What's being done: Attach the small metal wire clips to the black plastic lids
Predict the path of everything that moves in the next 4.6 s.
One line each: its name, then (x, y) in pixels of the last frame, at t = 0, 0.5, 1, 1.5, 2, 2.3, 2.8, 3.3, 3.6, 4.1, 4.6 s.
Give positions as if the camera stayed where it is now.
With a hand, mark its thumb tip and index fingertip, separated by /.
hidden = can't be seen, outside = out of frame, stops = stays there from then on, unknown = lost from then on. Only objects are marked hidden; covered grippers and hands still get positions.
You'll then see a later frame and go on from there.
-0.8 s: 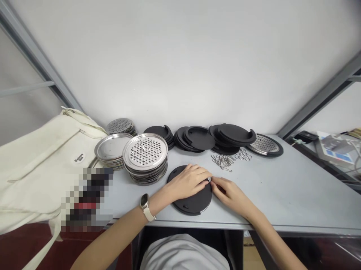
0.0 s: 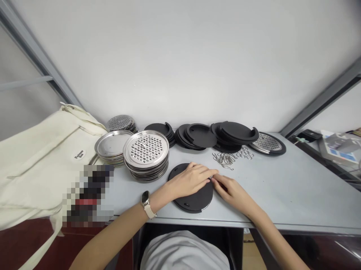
left hand: (209, 180)/(219, 175) (209, 180)/(220, 174) (209, 180)/(218, 171) (209, 179)/(218, 173) (210, 180)/(218, 173) (210, 181)/(218, 173) (211, 182)/(216, 175) (210, 182)/(212, 179) (210, 182)/(212, 179) (208, 179)/(216, 168) (205, 175)/(215, 166)
right hand: (213, 180)/(210, 184) (214, 181)/(214, 188) (214, 182)/(220, 190) (214, 182)/(220, 190) (214, 182)/(220, 190) (214, 182)/(221, 190) (214, 178)/(218, 187) (218, 176)/(220, 185) (217, 176)/(220, 184) (213, 179)/(215, 186) (214, 179)/(211, 182)

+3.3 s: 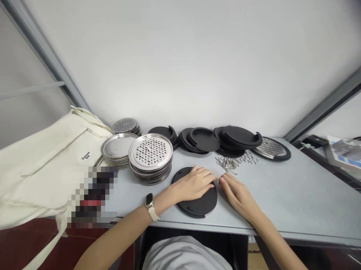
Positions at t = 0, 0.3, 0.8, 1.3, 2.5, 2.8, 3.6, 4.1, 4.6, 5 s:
left hand: (214, 185)/(216, 183) (214, 186)/(216, 183) (212, 182)/(220, 172) (208, 178)/(219, 170) (207, 178)/(214, 177) (215, 190)/(219, 179) (211, 184)/(219, 178) (214, 187)/(218, 180) stops
right hand: (221, 179)/(224, 189) (220, 180)/(223, 188) (217, 183)/(219, 190) (217, 183)/(214, 186) (216, 183)/(219, 190) (216, 183)/(216, 188) (216, 185)/(219, 192) stops

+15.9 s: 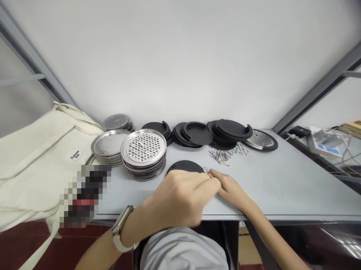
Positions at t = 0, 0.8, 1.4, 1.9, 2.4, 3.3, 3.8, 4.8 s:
small metal wire clip: (206, 171) (204, 169) (201, 166) (203, 164) (202, 165) (203, 168) stops
round black plastic lid: (186, 174) (189, 183) stops
right hand: (210, 176)/(213, 184) (207, 172)/(214, 181) (207, 170)/(214, 176) (205, 164)/(211, 172) (203, 165)/(211, 172) (203, 166)/(206, 175) (205, 169)/(208, 176) (206, 171)/(209, 177)

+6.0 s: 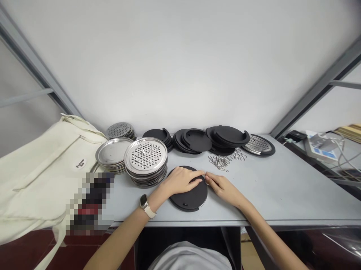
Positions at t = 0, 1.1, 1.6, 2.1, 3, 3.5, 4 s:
left hand: (200, 180)/(205, 173) (201, 180)/(204, 173) (201, 180)/(205, 173) (201, 180)/(204, 172) (202, 181)/(212, 167) stops

